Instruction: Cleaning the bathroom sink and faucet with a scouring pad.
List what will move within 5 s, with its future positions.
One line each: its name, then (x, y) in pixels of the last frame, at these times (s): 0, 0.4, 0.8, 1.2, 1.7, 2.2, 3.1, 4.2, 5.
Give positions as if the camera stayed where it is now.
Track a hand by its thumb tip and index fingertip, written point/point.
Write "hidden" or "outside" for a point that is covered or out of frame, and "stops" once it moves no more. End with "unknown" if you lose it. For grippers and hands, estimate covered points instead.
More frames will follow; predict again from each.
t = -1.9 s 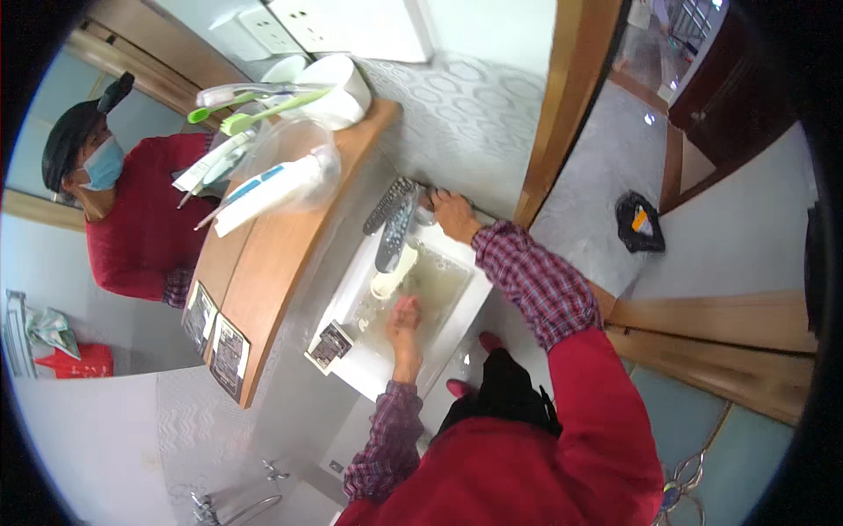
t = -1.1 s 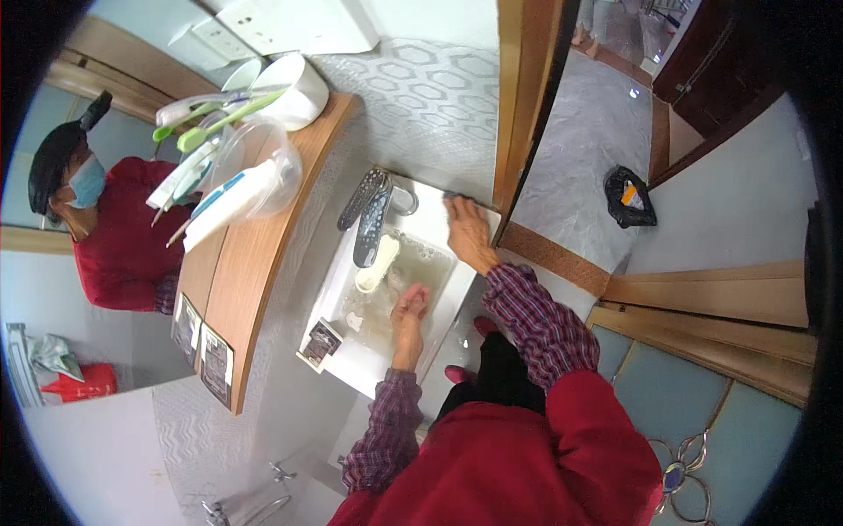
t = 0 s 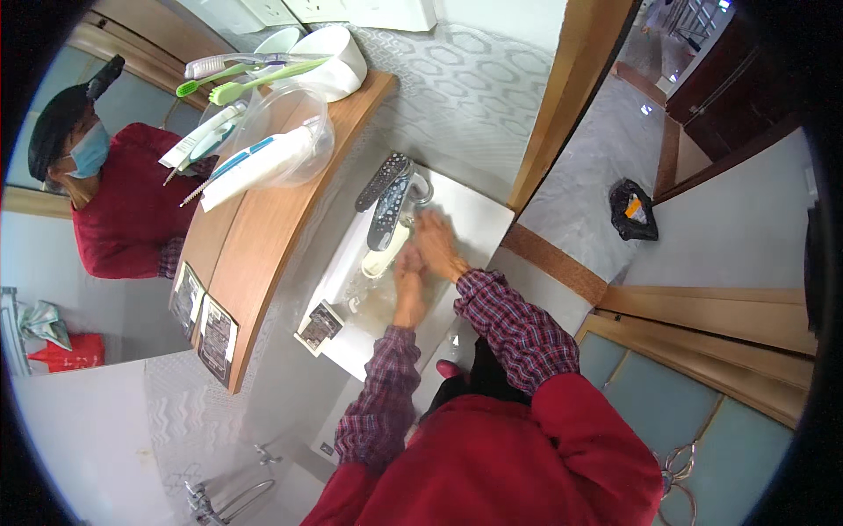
gray scouring pad: (423, 216) (407, 236) (422, 201) (413, 199) (415, 199) (402, 216) (382, 245) (368, 242) (375, 212)
chrome faucet lever handle: (381, 183) (381, 183) (381, 183) (381, 183) (381, 183) (381, 183) (381, 183) (381, 183) (400, 180)
left hand: (414, 252)/(409, 240) (404, 239)/(395, 231) (423, 201)/(408, 198) (417, 201)/(407, 199) (426, 197)/(412, 194) (413, 220)/(397, 207) (390, 253)/(371, 232) (392, 269)/(372, 243) (387, 211)/(374, 199)
right hand: (424, 236)/(423, 214) (438, 240)/(426, 213) (471, 235)/(462, 217) (467, 237)/(458, 219) (468, 236)/(461, 220) (457, 232)/(448, 219) (473, 228)/(464, 215) stops

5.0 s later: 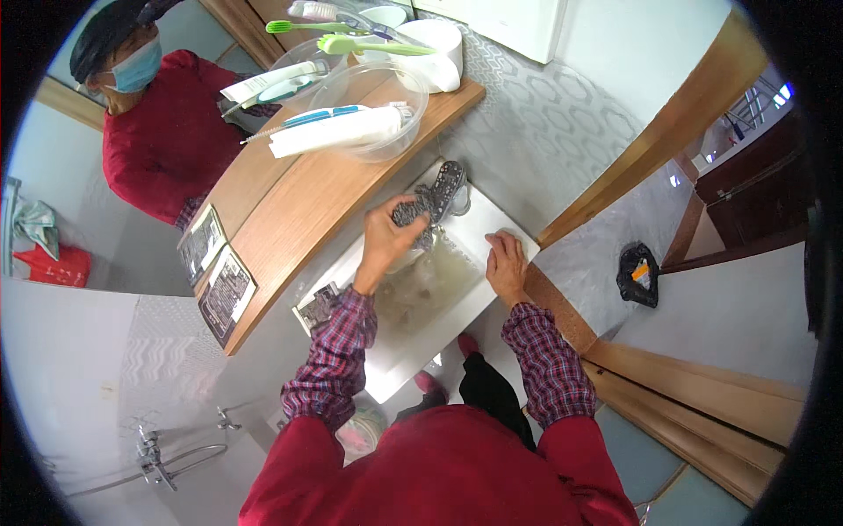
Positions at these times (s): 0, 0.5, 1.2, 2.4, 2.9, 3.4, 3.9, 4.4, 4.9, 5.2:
gray scouring pad: (412, 212) (401, 202) (462, 165) hidden (441, 161) (422, 180) (405, 200) (437, 165) (430, 163) (411, 196)
left hand: (425, 214)/(413, 199) (390, 198)/(384, 187) (434, 166)/(444, 162) (429, 174)/(425, 153) (433, 183)/(436, 177) (430, 161)/(437, 145) (402, 220)/(408, 210) (422, 189)/(425, 176) (431, 185)/(431, 170) (403, 218)/(412, 200)

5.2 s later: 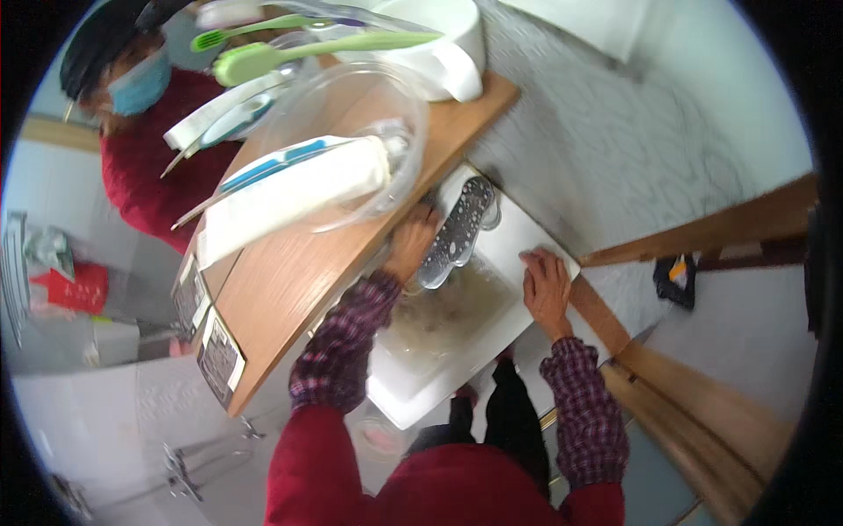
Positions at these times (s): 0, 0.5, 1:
gray scouring pad: (432, 204) (460, 193) (490, 183)
left hand: (424, 229)/(434, 208) (475, 208)/(474, 185) (460, 207)/(469, 185)

